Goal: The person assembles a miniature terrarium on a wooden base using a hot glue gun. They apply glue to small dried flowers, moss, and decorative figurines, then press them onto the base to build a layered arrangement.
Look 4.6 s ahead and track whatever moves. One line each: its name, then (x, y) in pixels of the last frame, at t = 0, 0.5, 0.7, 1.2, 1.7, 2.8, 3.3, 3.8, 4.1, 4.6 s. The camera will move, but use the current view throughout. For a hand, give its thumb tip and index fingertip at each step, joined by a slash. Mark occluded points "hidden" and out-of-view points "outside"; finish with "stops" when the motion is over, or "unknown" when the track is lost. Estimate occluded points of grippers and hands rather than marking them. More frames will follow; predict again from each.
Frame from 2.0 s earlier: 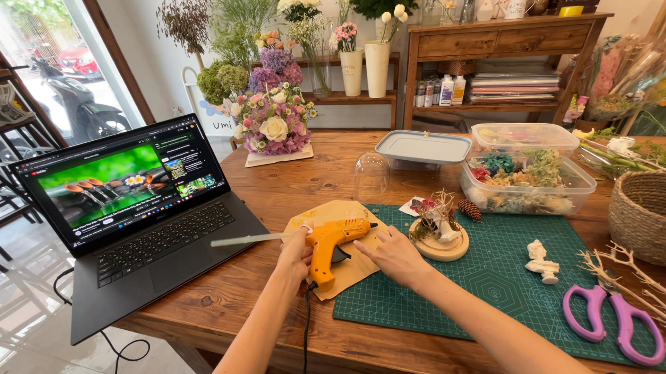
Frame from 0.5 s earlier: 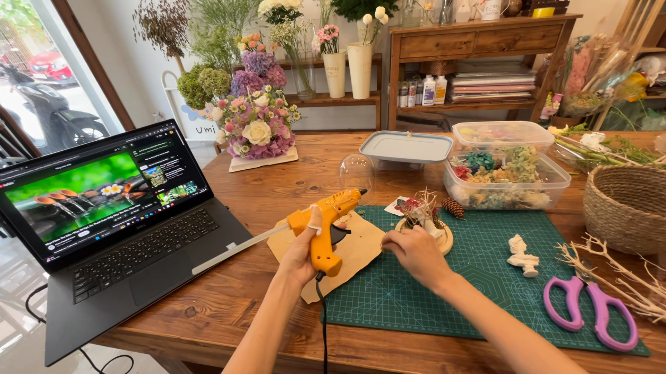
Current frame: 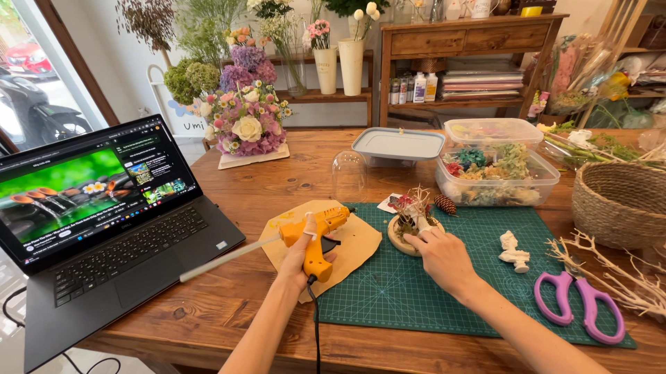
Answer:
orange hot glue gun: (313, 232) (317, 234) (317, 234) (344, 234) (354, 228) (368, 228) (364, 229) (358, 228) (354, 227) (348, 226)
left hand: (310, 223)/(323, 234) (321, 217)/(331, 232) (323, 216)/(332, 231) (357, 225)/(354, 232) (364, 218)/(365, 230) (380, 218)/(374, 240) (375, 217)/(371, 238) (368, 218)/(366, 234) (365, 219)/(362, 232) (357, 220)/(356, 231)
right hand: (422, 243)/(408, 239) (427, 247)/(411, 238) (422, 246)/(412, 239) (426, 243)/(424, 238) (432, 227)/(430, 224) (431, 230)/(432, 229) (431, 226)/(431, 225) (427, 224)/(428, 219) (428, 219)/(429, 213) (440, 207)/(443, 202)

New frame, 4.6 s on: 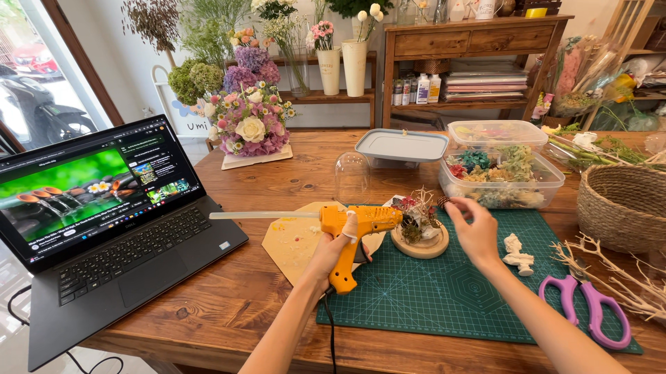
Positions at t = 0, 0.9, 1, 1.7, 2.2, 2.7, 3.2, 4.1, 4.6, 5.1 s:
orange hot glue gun: (351, 226) (312, 229) (305, 232) (293, 245) stops
left hand: (360, 220)/(358, 231) (311, 214)/(316, 233) (301, 219)/(308, 239) (269, 217)/(273, 239) (337, 188)/(332, 196) (374, 198)/(373, 210) (376, 202)/(371, 209) (351, 159)/(348, 158) (347, 178)/(364, 181) (341, 185)/(363, 193)
right hand: (443, 208)/(446, 203) (434, 221)/(440, 215) (439, 225)/(438, 221) (410, 246)/(409, 241) (422, 258)/(425, 256) (433, 245)/(455, 253) (450, 230)/(453, 256) (448, 233)/(452, 246) (374, 205)/(370, 196) (376, 217)/(375, 220)

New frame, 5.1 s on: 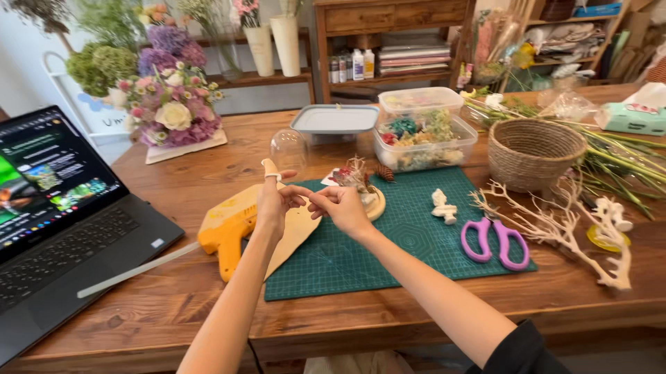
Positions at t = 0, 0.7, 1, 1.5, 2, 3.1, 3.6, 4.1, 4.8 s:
left hand: (272, 165)/(297, 171) (252, 173)/(274, 172) (279, 179)/(287, 177) (318, 192)/(321, 194) (325, 200)/(331, 199) (327, 184)/(332, 196) (333, 183)/(337, 192) (261, 163)/(281, 158) (331, 187)/(340, 196)
right hand: (310, 193)/(310, 197) (300, 224)/(299, 211) (316, 233)/(311, 229) (381, 214)/(385, 199) (383, 221)/(395, 185) (362, 224)/(356, 216) (351, 226)/(350, 217) (357, 227)/(355, 216) (377, 224)/(377, 224)

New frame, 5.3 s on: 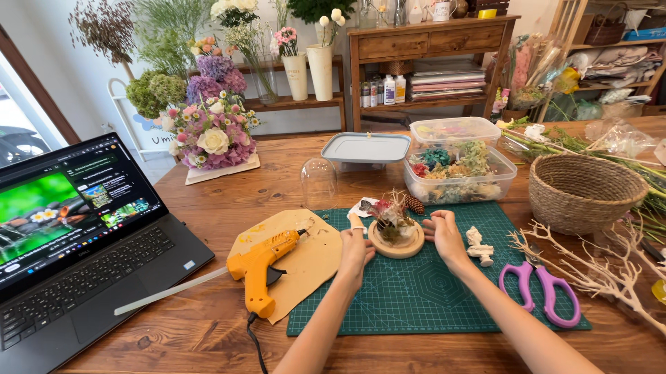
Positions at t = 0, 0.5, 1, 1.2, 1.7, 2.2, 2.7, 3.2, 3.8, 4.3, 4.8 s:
round wooden terrarium base with decorations: (395, 232) (409, 234) (404, 230) stops
small white bust figurine: (479, 247) (479, 247) (479, 247) (479, 247) (479, 247) (479, 247) (468, 230) (580, 218) (569, 224) (577, 234) (577, 234)
left hand: (356, 225)/(359, 232) (364, 218)/(362, 226) (360, 210)/(360, 220) (352, 202)/(356, 212) (352, 202)/(360, 214) (349, 196)/(357, 207) (341, 193)/(348, 197) (346, 191)/(354, 192) (344, 191)/(349, 193) (354, 213)/(352, 216) (343, 216)/(342, 216)
right hand: (435, 217)/(433, 216) (458, 223)/(455, 224) (454, 223)/(450, 227) (448, 222)/(442, 227) (438, 221)/(434, 228) (431, 231)/(431, 229) (463, 240)/(468, 222) (570, 218)/(586, 207) (543, 219)/(554, 203) (448, 241)/(439, 220) (439, 250)/(429, 221)

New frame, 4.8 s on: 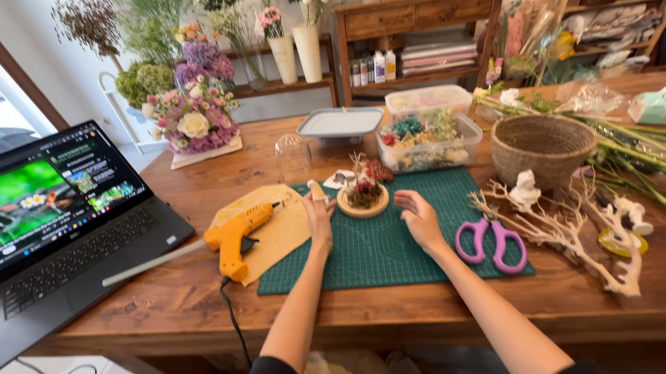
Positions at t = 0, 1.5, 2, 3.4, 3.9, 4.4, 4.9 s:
red dried flower cluster: (389, 139) (389, 139) (397, 145) (396, 144) (380, 148) (412, 134) (396, 133)
small red dried flower sprig: hidden hidden hidden hidden hidden (364, 154) (333, 173)
left hand: (315, 189)/(317, 191) (324, 192)/(329, 196) (294, 136)/(305, 140) (352, 146)/(376, 155) (341, 149)/(367, 152) (327, 140)/(352, 147) (307, 160)/(323, 167)
right hand: (407, 216)/(397, 190) (387, 209)/(387, 202) (391, 135)/(395, 131) (408, 160)/(412, 156) (390, 164)/(389, 163) (414, 149)/(414, 152) (417, 143)/(419, 140)

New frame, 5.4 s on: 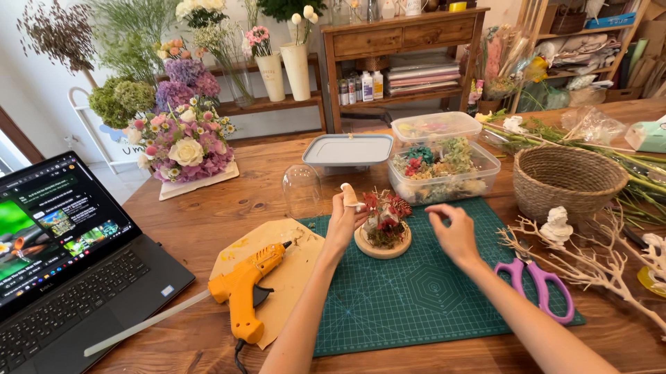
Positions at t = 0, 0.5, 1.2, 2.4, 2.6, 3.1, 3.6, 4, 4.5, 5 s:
small red dried flower sprig: (371, 202) (373, 201) (374, 218) (368, 220) (369, 215) (373, 230) (362, 224) (365, 222) stops
left hand: (348, 190)/(353, 193) (351, 192)/(357, 195) (363, 209)/(354, 202) (359, 194)/(356, 196) (357, 196)/(356, 198) (354, 215)/(357, 216) (318, 211)/(335, 206) (317, 213)/(338, 209) (317, 211)/(336, 208) (321, 208)/(335, 208)
right hand: (431, 215)/(426, 209) (424, 229)/(418, 225) (425, 230)/(418, 226) (409, 235)/(410, 235) (392, 256)/(407, 256) (415, 242)/(420, 244) (402, 240)/(408, 233) (372, 242)/(373, 230) (370, 233)/(377, 232) (373, 233)/(377, 229)

